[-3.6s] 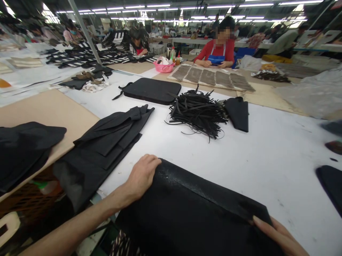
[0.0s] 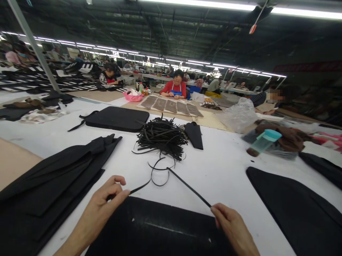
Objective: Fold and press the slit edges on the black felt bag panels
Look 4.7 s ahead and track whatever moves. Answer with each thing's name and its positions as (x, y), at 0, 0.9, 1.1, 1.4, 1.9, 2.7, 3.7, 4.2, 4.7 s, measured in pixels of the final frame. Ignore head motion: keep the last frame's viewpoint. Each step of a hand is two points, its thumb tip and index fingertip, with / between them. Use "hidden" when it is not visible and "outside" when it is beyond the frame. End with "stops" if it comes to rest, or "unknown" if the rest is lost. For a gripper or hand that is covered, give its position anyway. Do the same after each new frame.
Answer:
thin black strip: (190, 188) (180, 255) outside outside (177, 236) (173, 232) stops
left hand: (130, 186)/(120, 201) outside outside (131, 252)/outside (130, 223)/(127, 233) (127, 222)/(128, 228) (131, 220)/(126, 229) (131, 220)/(126, 229) (129, 220)/(127, 221)

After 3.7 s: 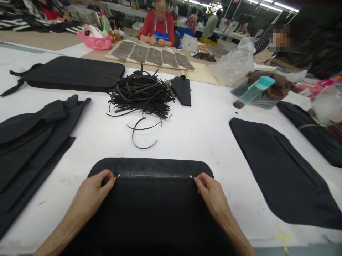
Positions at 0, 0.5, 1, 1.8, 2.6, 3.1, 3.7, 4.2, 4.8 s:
thin black strip: hidden hidden hidden (79, 224) (87, 218) (87, 218) (87, 220) hidden hidden
left hand: (114, 177)/(111, 184) (114, 178)/(111, 185) (112, 178)/(112, 179) (112, 201)/(139, 180) (118, 196)/(148, 182) (117, 195)/(148, 182) (119, 195)/(149, 181) (112, 201)/(139, 181) (111, 193)/(131, 178)
right hand: (196, 178)/(199, 188) (196, 179)/(198, 188) (195, 179)/(198, 188) (196, 179)/(199, 188) (196, 179)/(198, 189) (196, 178)/(198, 187) (198, 180)/(195, 174) (182, 196)/(173, 181) (181, 195)/(167, 179)

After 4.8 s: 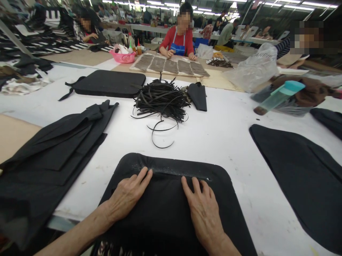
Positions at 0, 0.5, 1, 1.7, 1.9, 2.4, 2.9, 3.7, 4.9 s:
thin black strip: hidden hidden hidden hidden (116, 193) (138, 184) (160, 175) (163, 166) (171, 167)
left hand: (136, 183)/(151, 173) (145, 186)/(158, 174) (136, 196)/(155, 183) (151, 160)/(156, 153) (150, 160)/(150, 154) (146, 176)/(147, 179) (143, 172)/(145, 175) (136, 163)/(138, 166) unknown
right hand: (198, 196)/(184, 178) (191, 193)/(182, 180) (202, 197)/(192, 182) (149, 200)/(148, 195) (156, 190)/(157, 203) (171, 190)/(174, 209) (196, 182)/(200, 194) (207, 172)/(208, 178) (205, 172)/(209, 180)

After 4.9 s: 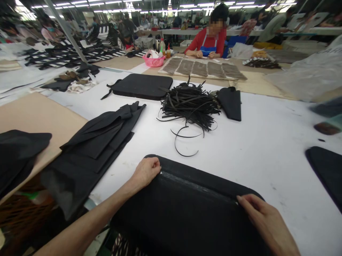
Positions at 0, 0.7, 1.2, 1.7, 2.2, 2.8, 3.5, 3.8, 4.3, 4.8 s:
black felt bag panel with slit: (187, 217) (187, 217) (187, 217) (187, 217) (187, 217) (187, 217) (187, 217) (187, 217) (187, 217) (195, 222)
thin black strip: (198, 183) (218, 186) (226, 187) (224, 188) (214, 189) (210, 191) (206, 192) stops
right hand: (236, 196)/(239, 207) (238, 195)/(244, 208) (240, 196)/(244, 208) (242, 198)/(246, 203) (246, 200)/(243, 201) (216, 202)/(204, 185) (259, 224)/(243, 205) (271, 229)/(256, 213) (264, 220)/(255, 213) (209, 179)/(210, 178)

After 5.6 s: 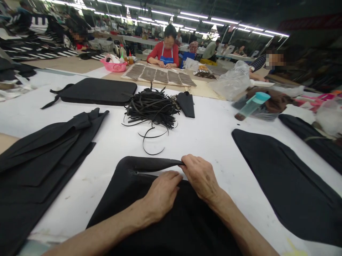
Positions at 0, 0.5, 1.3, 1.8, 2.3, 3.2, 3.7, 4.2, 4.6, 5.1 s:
left hand: (176, 188)/(183, 183) (183, 186)/(185, 190) (162, 186)/(164, 189) (139, 179)/(145, 180) (150, 180)/(157, 178) (153, 189)/(156, 189) (154, 191)/(162, 188) (154, 191)/(167, 185) (151, 189)/(166, 184) (136, 188)/(143, 185)
right hand: (183, 165)/(184, 169) (202, 175)/(198, 169) (190, 187)/(187, 189) (179, 188)/(173, 188) (170, 182)/(166, 182) (171, 189)/(166, 184) (183, 192)/(177, 187) (208, 196)/(199, 190) (210, 196)/(201, 185) (212, 199)/(200, 187)

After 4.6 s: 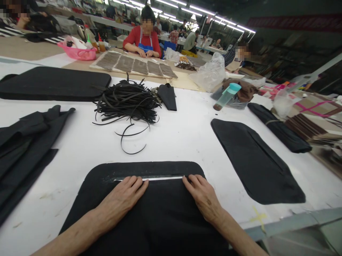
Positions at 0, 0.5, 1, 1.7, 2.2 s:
left hand: (131, 192)/(148, 183) (112, 195)/(122, 189) (93, 189)/(104, 186) (152, 194)/(166, 176) (161, 188)/(172, 173)
right hand: (192, 186)/(183, 178) (194, 188)/(182, 179) (193, 187)/(186, 179) (184, 176)/(176, 173) (182, 179)/(175, 174)

